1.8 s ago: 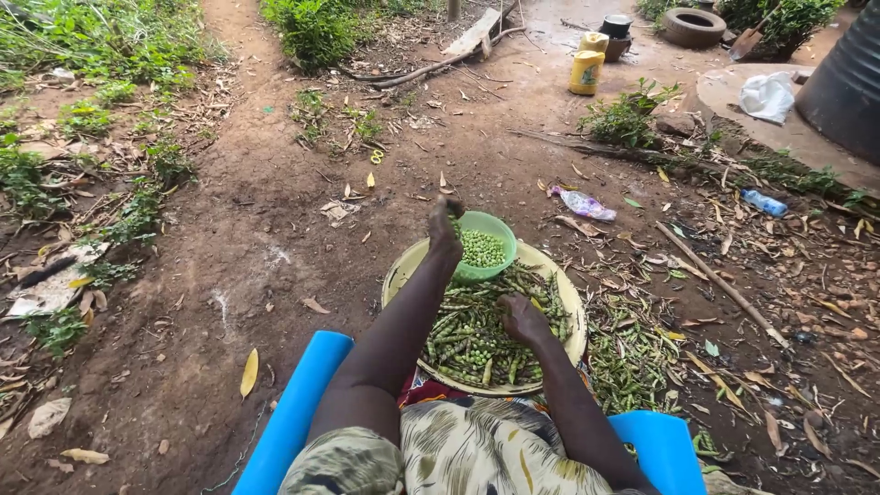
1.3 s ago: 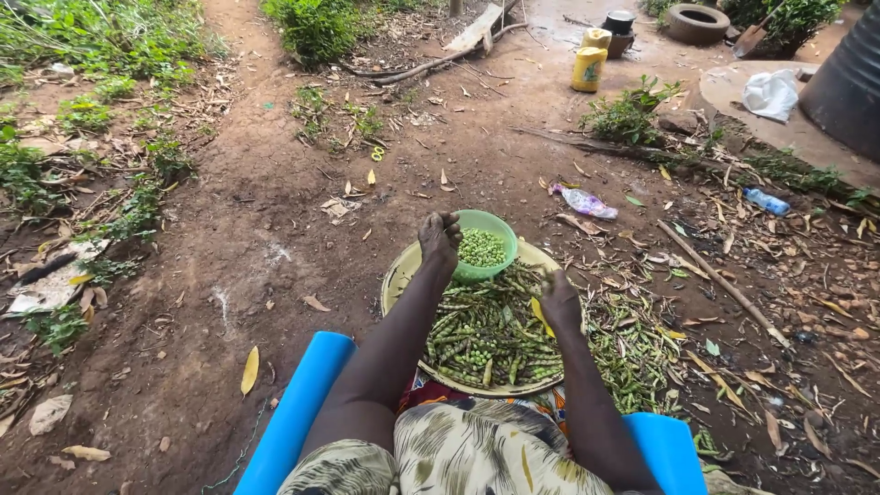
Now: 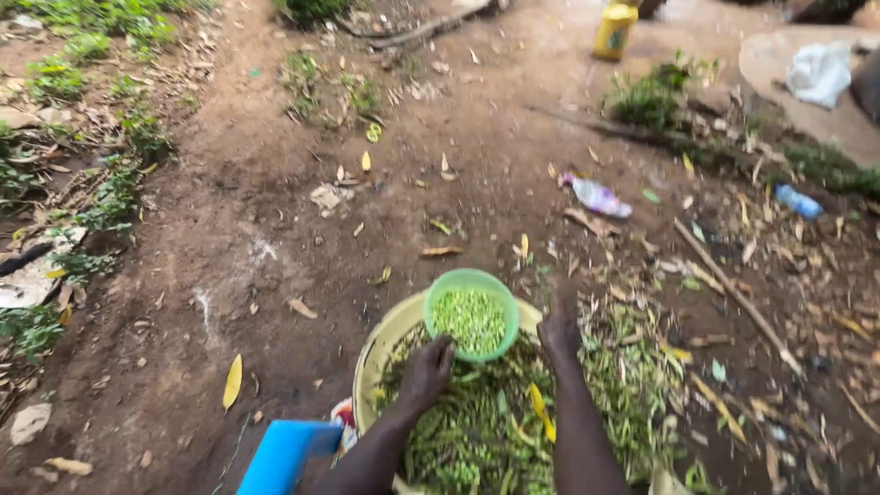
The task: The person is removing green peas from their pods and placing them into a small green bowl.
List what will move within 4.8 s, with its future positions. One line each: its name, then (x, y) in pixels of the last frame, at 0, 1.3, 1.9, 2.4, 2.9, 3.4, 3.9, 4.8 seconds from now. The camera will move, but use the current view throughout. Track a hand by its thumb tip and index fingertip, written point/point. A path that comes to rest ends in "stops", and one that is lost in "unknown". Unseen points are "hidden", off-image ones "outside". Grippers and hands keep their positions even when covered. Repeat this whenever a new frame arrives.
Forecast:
green pea pod: hidden hidden (478, 312) (472, 312) (466, 316) (463, 314) (461, 322) (460, 328)
left hand: (452, 348)/(453, 340) (478, 305)/(481, 301) (471, 323)/(476, 323) (464, 322)/(469, 324) (468, 320)/(467, 328) (451, 316)/(455, 320) (452, 313)/(460, 316) (457, 320)/(468, 323)
right hand: (549, 316)/(558, 292) (507, 308)/(505, 302) (546, 291)/(544, 280) (471, 303)/(470, 296) (473, 301)/(468, 308) (465, 317)/(453, 308) (471, 313)/(451, 297) (462, 315)/(455, 313)

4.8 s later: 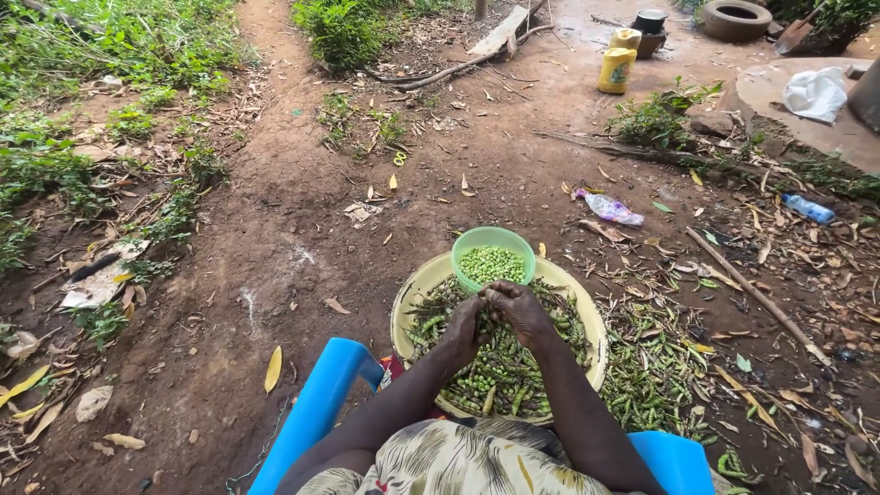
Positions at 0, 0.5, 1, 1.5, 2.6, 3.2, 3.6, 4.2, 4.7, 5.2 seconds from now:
green pea pod: (485, 305) (489, 295) (509, 290) hidden hidden hidden hidden hidden hidden hidden
green pea pod: hidden hidden hidden hidden hidden (501, 299) (509, 302) (511, 300) (506, 294) (481, 296)
left hand: (483, 297)/(493, 300) (492, 299)/(496, 294) (480, 287)/(487, 307) (497, 305)/(491, 314) (481, 318)/(484, 311) (492, 302)/(486, 308) (507, 311)/(509, 319) (506, 311)/(507, 313) (493, 293)/(497, 296) (475, 280)/(489, 285)
right hand: (488, 293)/(481, 290) (492, 286)/(483, 280) (509, 284)/(509, 288) (497, 304)/(495, 308) (504, 324)/(495, 301) (503, 311)/(498, 298) (507, 291)/(503, 287) (512, 294)/(506, 300) (511, 300)/(503, 289) (498, 291)/(481, 274)

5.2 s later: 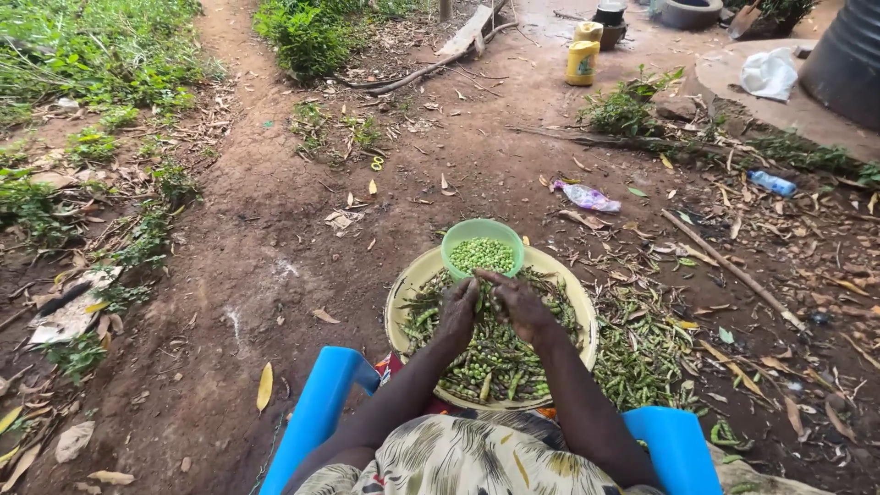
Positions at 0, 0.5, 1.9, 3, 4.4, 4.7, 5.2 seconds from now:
left hand: (474, 278)/(487, 282) (482, 300)/(486, 294) (476, 284)/(483, 294) (492, 300)/(498, 308) (489, 302)/(490, 308) (493, 305)/(491, 310) (492, 298)/(498, 305)
right hand: (496, 288)/(478, 272) (478, 300)/(476, 274) (516, 295)/(516, 294) (514, 284)/(509, 274) (504, 291)/(497, 289) (497, 291)/(489, 286) (493, 294)/(491, 288)

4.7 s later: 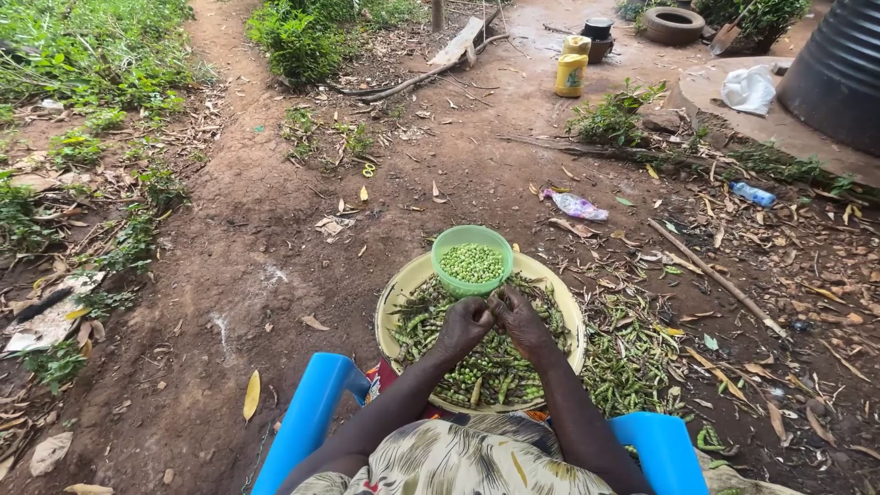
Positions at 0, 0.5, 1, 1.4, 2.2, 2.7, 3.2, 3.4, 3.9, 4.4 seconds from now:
left hand: (488, 312)/(486, 317) (487, 305)/(493, 312) (489, 298)/(490, 298) (482, 298)/(493, 296) (484, 303)/(488, 304) (489, 309)/(495, 310) (478, 308)/(477, 320) (476, 301)/(479, 313) (487, 305)/(494, 323) (484, 308)/(490, 311)
right hand: (492, 298)/(485, 293) (488, 301)/(486, 296) (488, 307)/(480, 291) (497, 303)/(484, 287) (486, 316)/(479, 296) (493, 299)/(490, 296) (592, 275)/(610, 268) (553, 297)/(554, 288) (511, 304)/(511, 301) (501, 312)/(494, 310)

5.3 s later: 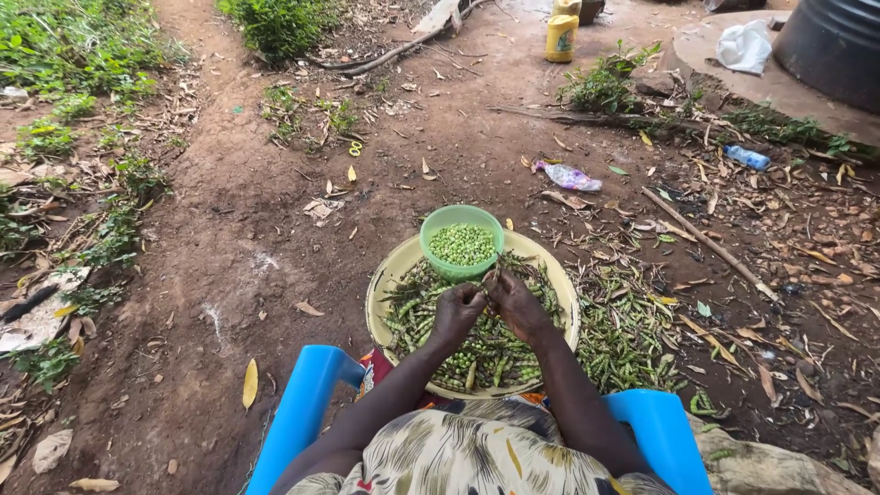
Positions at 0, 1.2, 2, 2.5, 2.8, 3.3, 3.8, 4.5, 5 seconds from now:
yellow pea pod: (526, 307) (526, 307) (526, 307) (526, 307) (526, 307) (526, 307) (506, 279) (532, 273) hidden
green pea pod: (490, 283) (471, 290) (481, 302) (486, 295) (486, 298) hidden hidden hidden hidden
left hand: (484, 295)/(483, 304) (461, 275)/(474, 279) (480, 289)/(487, 293) (483, 291)/(487, 304) (481, 294)/(487, 309) (461, 281)/(473, 284) (466, 281)/(469, 286) (457, 308)/(464, 308) (480, 292)/(478, 288)
right hand: (494, 276)/(484, 278) (485, 297)/(467, 267) (486, 285)/(485, 283) (485, 285)/(482, 284) (486, 283)/(484, 282) (509, 274)/(509, 275) (507, 282)/(510, 282) (521, 268)/(524, 263) (476, 305)/(473, 293)

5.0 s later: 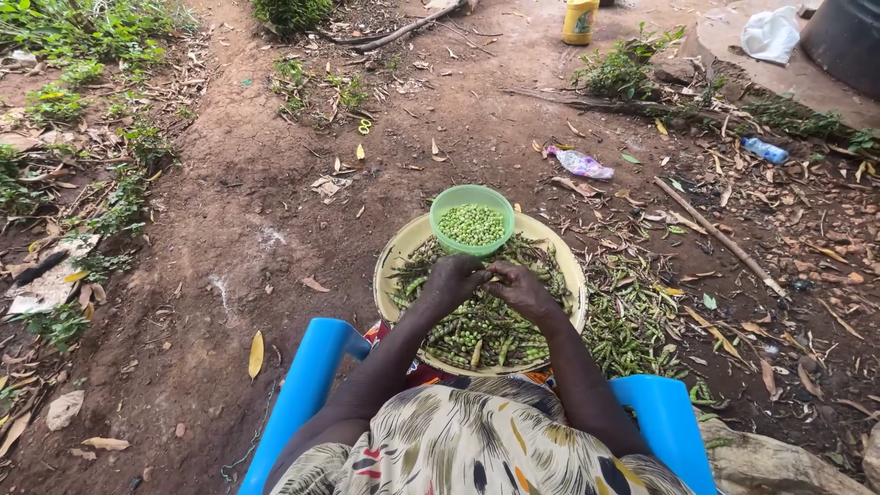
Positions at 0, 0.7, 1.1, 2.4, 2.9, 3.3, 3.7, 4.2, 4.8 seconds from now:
yellow pea pod: hidden hidden hidden (513, 265) (506, 266) (497, 272) (507, 263) (486, 264) (488, 271)
green pea pod: (487, 276) (506, 259) (498, 269) (495, 269) (491, 276) (487, 272) (485, 275) (475, 277) (476, 279)
left hand: (486, 275)/(484, 272) (493, 277)/(496, 283) (493, 277)/(493, 287) (492, 279)/(489, 286) (485, 272)/(486, 279) (488, 267)/(486, 275) (482, 265)/(490, 267) (473, 256)/(484, 264) (470, 257)/(487, 261)
right hand: (482, 288)/(479, 276) (506, 255)/(502, 258) (504, 260)/(498, 261) (505, 269)/(498, 264) (496, 270)/(492, 260) (488, 284)/(484, 250) (499, 270)/(487, 259) (483, 277)/(472, 250) (480, 279)/(474, 249)

